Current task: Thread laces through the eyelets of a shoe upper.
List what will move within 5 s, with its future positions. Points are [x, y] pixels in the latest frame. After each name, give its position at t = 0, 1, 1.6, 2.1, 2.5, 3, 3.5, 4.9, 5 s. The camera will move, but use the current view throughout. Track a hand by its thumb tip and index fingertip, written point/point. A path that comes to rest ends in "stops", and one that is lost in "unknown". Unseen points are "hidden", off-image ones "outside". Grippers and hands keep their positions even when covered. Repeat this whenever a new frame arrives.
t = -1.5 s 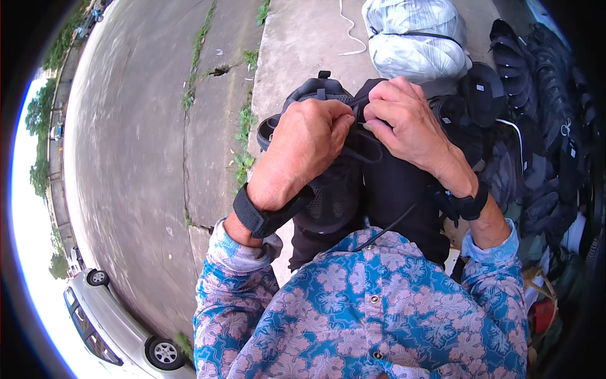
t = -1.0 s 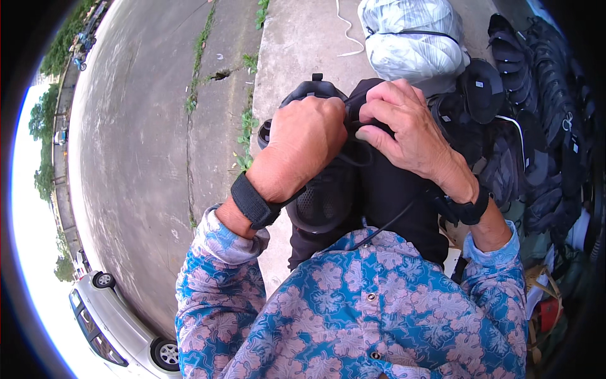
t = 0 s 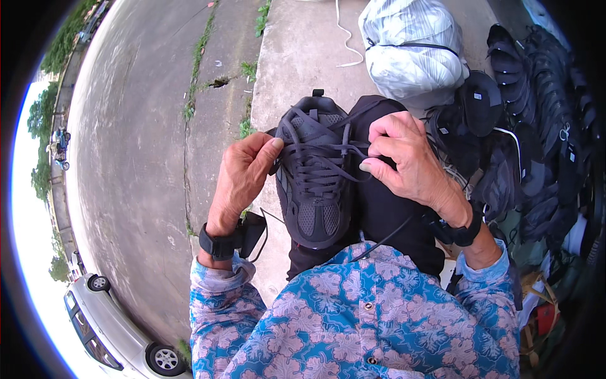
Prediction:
dark grey shoe upper: [315, 172] [320, 173] [318, 170] [316, 174] [305, 175] [298, 181] [229, 215] stops
dark grey shoe upper: hidden hidden [291, 140] [235, 123] [141, 115] [50, 102] hidden [312, 227] [312, 231]
left hand: [281, 141]/[276, 153] [302, 127]/[283, 122] [280, 160]/[280, 152] [228, 144]/[234, 141] [151, 156]/[151, 144] [78, 191]/[65, 196] unknown
right hand: [367, 167]/[380, 160] [388, 147]/[385, 127] [387, 155]/[380, 133] [389, 157]/[382, 136] [365, 161]/[362, 138] [349, 162]/[349, 127] [308, 205]/[288, 151] [364, 266]/[337, 228] [371, 263]/[345, 223]

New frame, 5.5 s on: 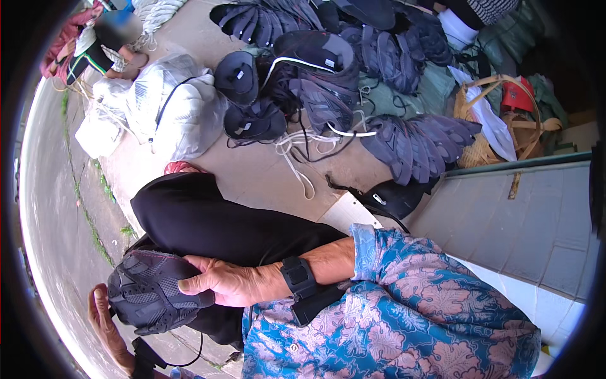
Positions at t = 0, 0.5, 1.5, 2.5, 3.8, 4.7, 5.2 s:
dark grey shoe upper: [156, 291] [173, 286] [166, 275] [178, 305] [167, 279] [151, 311] [151, 311]
dark flat shoelace: hidden hidden hidden hidden [287, 121] [149, 292] [145, 283]
left hand: [94, 291]/[103, 287] [127, 252]/[125, 249] [139, 276]/[132, 263] [150, 288]/[124, 278] [132, 284]/[145, 277] [97, 367]/[106, 373] outside
right hand: [181, 288]/[161, 272] [233, 302]/[242, 284] [191, 311]/[187, 303] [320, 80]/[320, 81] [266, 81]/[267, 79] [249, 175]/[233, 164] outside

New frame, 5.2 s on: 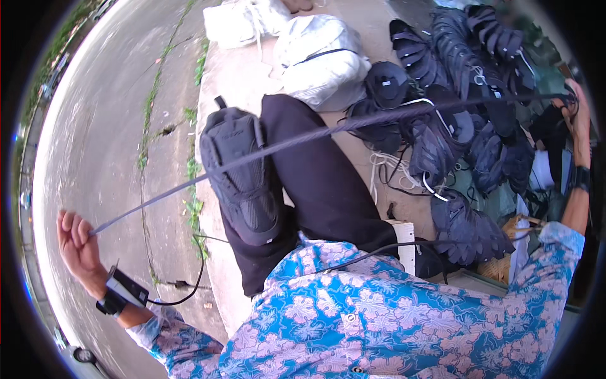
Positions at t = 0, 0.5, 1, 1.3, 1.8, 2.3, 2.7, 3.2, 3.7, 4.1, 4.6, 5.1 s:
dark grey shoe upper: [241, 175] [241, 175] [241, 175] [241, 175] [241, 175] [237, 167] [244, 167] [246, 164] [247, 169] [248, 171] [247, 169] [244, 167]
dark flat shoelace: [322, 133] [266, 169] [238, 189] [275, 208] [264, 213] [262, 215] [275, 214] [276, 216] [280, 215] stops
left hand: [65, 206]/[67, 212] [226, 229]/[235, 260] [171, 207]/[173, 210] [240, 175]/[244, 154] [228, 158]/[232, 148] [246, 191]/[243, 191] [247, 186]/[241, 185] [257, 190]/[254, 189] [248, 184]/[243, 186] [252, 180]/[248, 181] [259, 188]/[254, 183] [252, 192]/[243, 183]
right hand: [571, 100]/[569, 91] [224, 207]/[199, 198] [295, 173]/[296, 176] [261, 169]/[265, 170] [242, 149]/[249, 154] [258, 178]/[260, 174] [290, 186]/[288, 179] [287, 192]/[287, 187] [288, 183]/[287, 178] [291, 171]/[289, 167] [281, 171]/[277, 164] [276, 173]/[280, 172]

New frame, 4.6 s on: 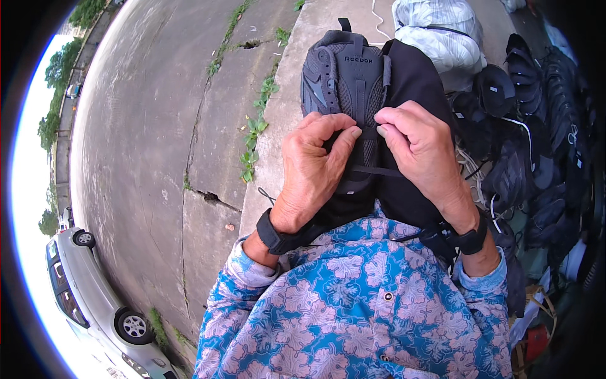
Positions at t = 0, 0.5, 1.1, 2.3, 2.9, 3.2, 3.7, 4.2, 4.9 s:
dark flat shoelace: [371, 171] [369, 171] [356, 123] [345, 107] [349, 126] stops
left hand: [351, 134]/[347, 126] [342, 135]/[337, 120] [374, 195]/[372, 190] [107, 304]/[112, 304] [202, 152]/[220, 168] [255, 140]/[260, 164] [266, 138]/[271, 151] [282, 131]/[288, 142] [291, 131]/[298, 142]
right hand: [385, 125]/[384, 116] [376, 124]/[381, 125] [423, 113]/[425, 107] unknown

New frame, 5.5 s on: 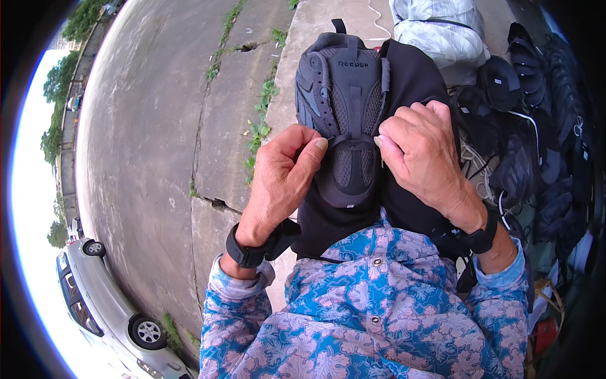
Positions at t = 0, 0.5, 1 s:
left hand: [323, 140]/[320, 149] [337, 139]/[324, 141] [320, 143]/[339, 118]

